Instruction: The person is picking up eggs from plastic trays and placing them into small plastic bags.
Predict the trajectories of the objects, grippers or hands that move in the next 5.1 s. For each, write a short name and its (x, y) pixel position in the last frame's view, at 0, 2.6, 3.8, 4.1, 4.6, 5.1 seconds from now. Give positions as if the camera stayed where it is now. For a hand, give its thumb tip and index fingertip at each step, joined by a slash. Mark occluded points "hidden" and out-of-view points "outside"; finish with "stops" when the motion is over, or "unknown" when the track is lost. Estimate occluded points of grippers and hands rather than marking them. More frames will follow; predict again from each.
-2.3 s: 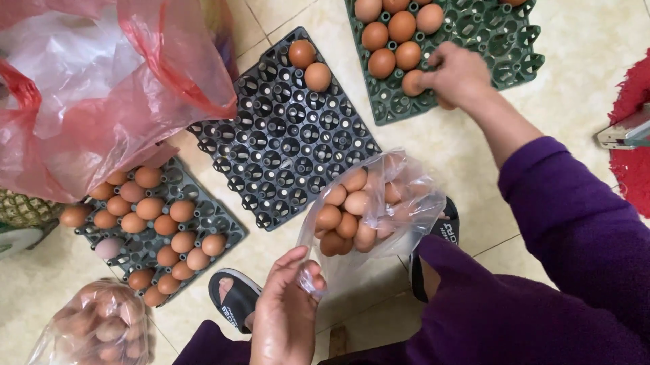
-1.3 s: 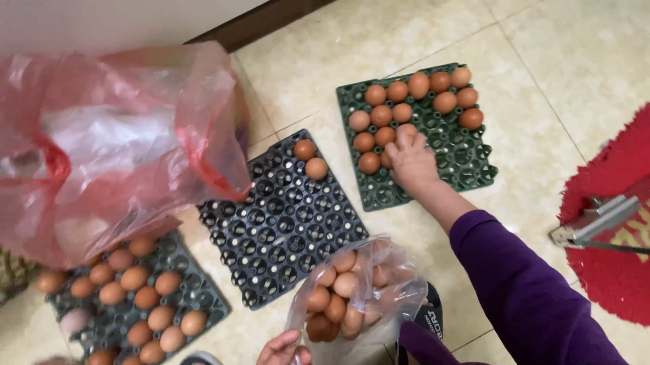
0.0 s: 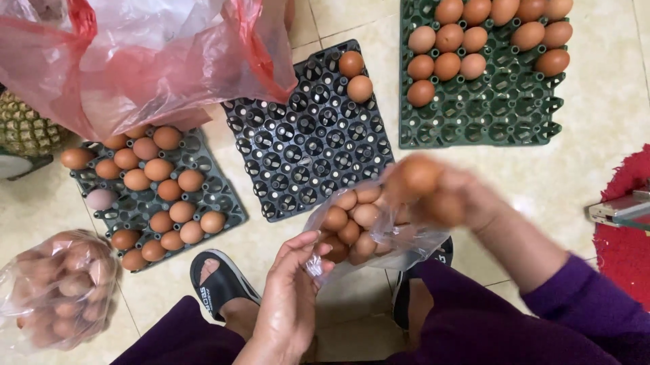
clear plastic bag of eggs: (366, 225) (363, 235) (346, 236) (363, 230) stops
handful of brown eggs: (457, 67) (470, 81) (399, 206) (365, 226) (378, 209) hidden
left hand: (304, 250)/(313, 234) (293, 262)/(303, 249) (293, 252)/(305, 238) (298, 252)/(311, 239) (299, 256)/(312, 244) (296, 259)/(309, 244)
right hand: (435, 175)/(362, 188) (470, 71)/(469, 44) (427, 206)/(372, 189) (360, 245)/(362, 216) (376, 224)/(381, 188) (409, 218)/(409, 187)

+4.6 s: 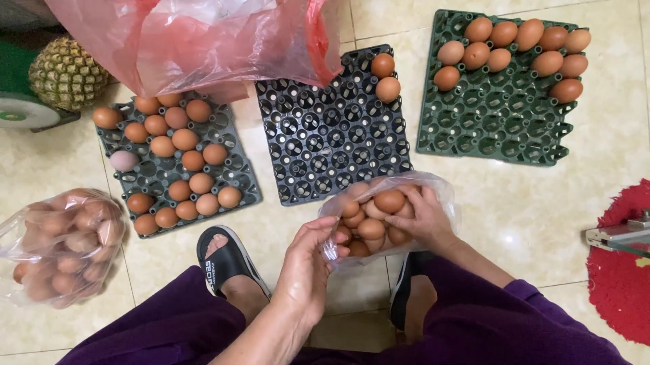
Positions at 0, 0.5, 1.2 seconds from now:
clear plastic bag of eggs: (381, 218) (384, 218) (396, 231)
left hand: (323, 228)/(335, 220) (321, 230)/(333, 220) (338, 236)/(339, 226)
right hand: (387, 220)/(396, 186) (420, 218)/(423, 188) (487, 211)/(489, 182)

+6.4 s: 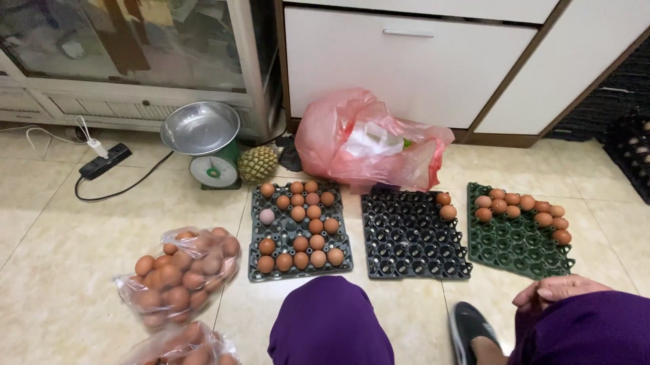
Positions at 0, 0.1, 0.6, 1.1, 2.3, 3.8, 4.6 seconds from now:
empty clear plastic bag: hidden hidden hidden hidden (543, 176) (523, 233) (514, 243)
left hand: (187, 312)/(182, 272) (188, 260)/(188, 221) (196, 232)/(196, 205) (196, 191)/(210, 187) (453, 187)/(448, 185) (524, 200)/(509, 203) (529, 202)/(508, 197)
right hand: (596, 268)/(591, 277) (560, 263)/(554, 272) (439, 189)/(448, 206) (393, 149)/(388, 147) (642, 128)/(639, 129) (529, 211)/(536, 202) (538, 208)/(536, 209)

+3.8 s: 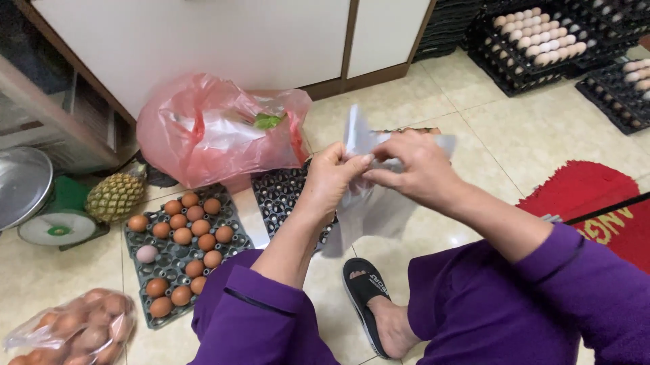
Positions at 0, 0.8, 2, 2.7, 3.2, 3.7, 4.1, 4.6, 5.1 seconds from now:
empty clear plastic bag: (374, 193) (368, 206) (382, 163) (366, 205) (340, 221) (347, 189) (395, 161) (382, 137) (379, 217)
left hand: (367, 158)/(356, 165) (369, 159)/(352, 159) (338, 160)/(325, 147) (361, 182)/(367, 176) (292, 170)/(298, 168) (279, 183)/(288, 181) (340, 209)/(344, 207) (300, 142)/(297, 123) (348, 201)/(355, 179)
right hand: (370, 169)/(375, 157) (378, 163)/(377, 164) (437, 130)/(436, 134) (374, 183)/(363, 156) (388, 191)/(344, 180) (409, 150)/(408, 149) (428, 139)/(444, 127) (459, 124)/(457, 88) (426, 182)/(393, 180)

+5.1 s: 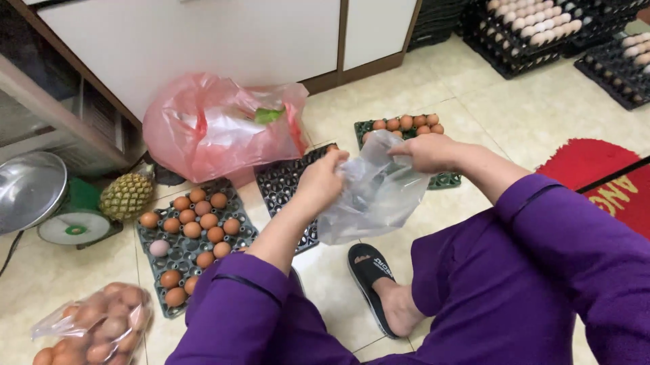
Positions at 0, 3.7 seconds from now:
handful of brown eggs: (436, 128) (452, 100)
right hand: (419, 154)/(387, 154) (443, 109)/(450, 100)

